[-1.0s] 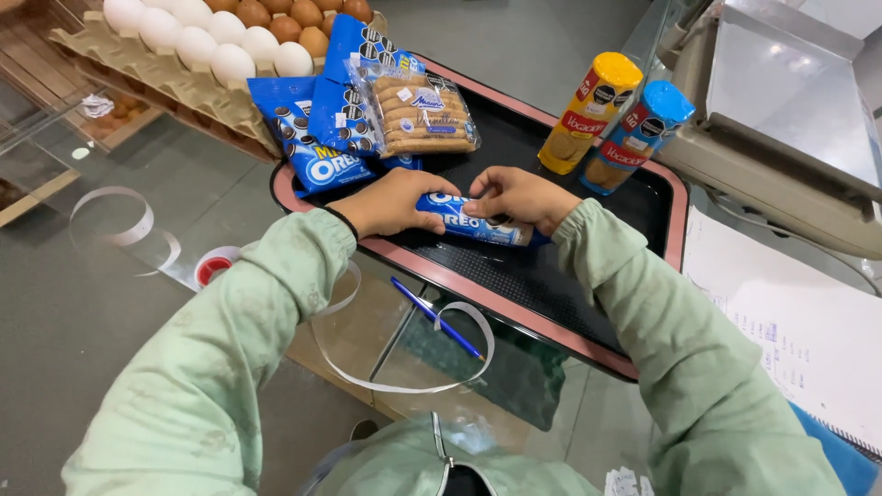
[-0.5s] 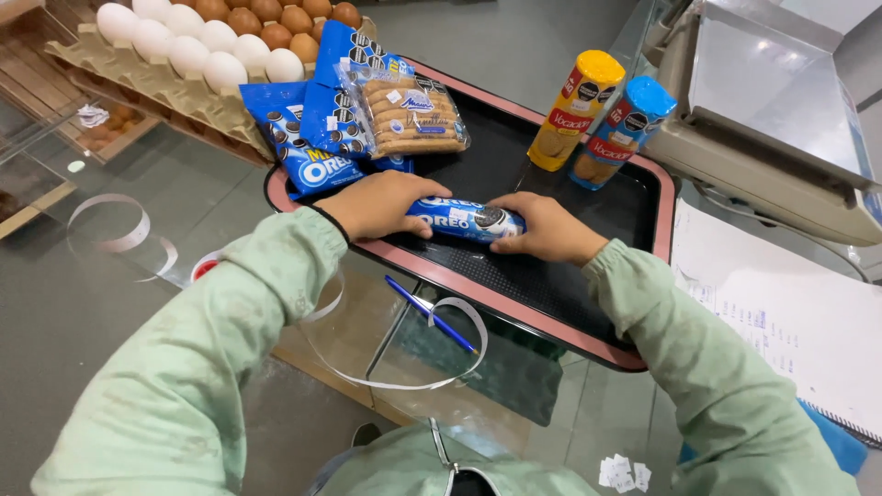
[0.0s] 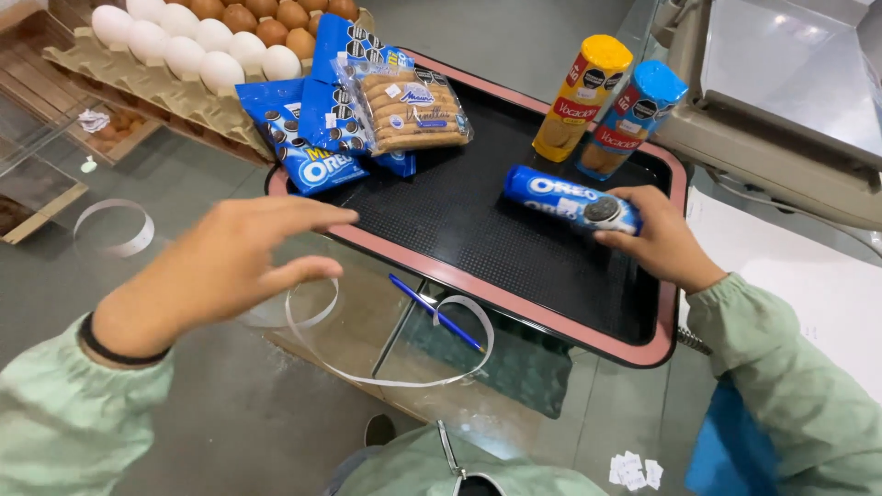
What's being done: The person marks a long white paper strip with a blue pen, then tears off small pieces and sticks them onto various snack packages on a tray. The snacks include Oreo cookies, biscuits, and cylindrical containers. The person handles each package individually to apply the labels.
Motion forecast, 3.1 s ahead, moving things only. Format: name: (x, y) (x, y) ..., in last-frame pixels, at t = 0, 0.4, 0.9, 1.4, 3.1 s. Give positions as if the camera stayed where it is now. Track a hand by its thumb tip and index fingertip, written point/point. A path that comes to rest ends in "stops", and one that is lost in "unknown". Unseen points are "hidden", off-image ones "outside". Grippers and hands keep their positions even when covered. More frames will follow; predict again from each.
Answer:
blue Oreo cookie roll: (571, 201) (560, 180) (593, 192) stops
clear pack of biscuits: (411, 110) (411, 110) (402, 109) (446, 126) (406, 160)
blue Mini Oreo bag: (335, 118) (335, 118) (341, 114) (354, 124) (261, 314)
blue Mini Oreo bag: (292, 139) (292, 139) (298, 140) (312, 155) hidden
left hand: (336, 268)/(351, 215) (284, 161)/(248, 116) (329, 143)/(295, 109) (311, 118)/(299, 114) (280, 348)/(242, 282)
right hand: (598, 238)/(606, 199) (554, 218)/(556, 159) (434, 155)/(404, 98) (467, 171)/(454, 126) (360, 113)/(391, 6)

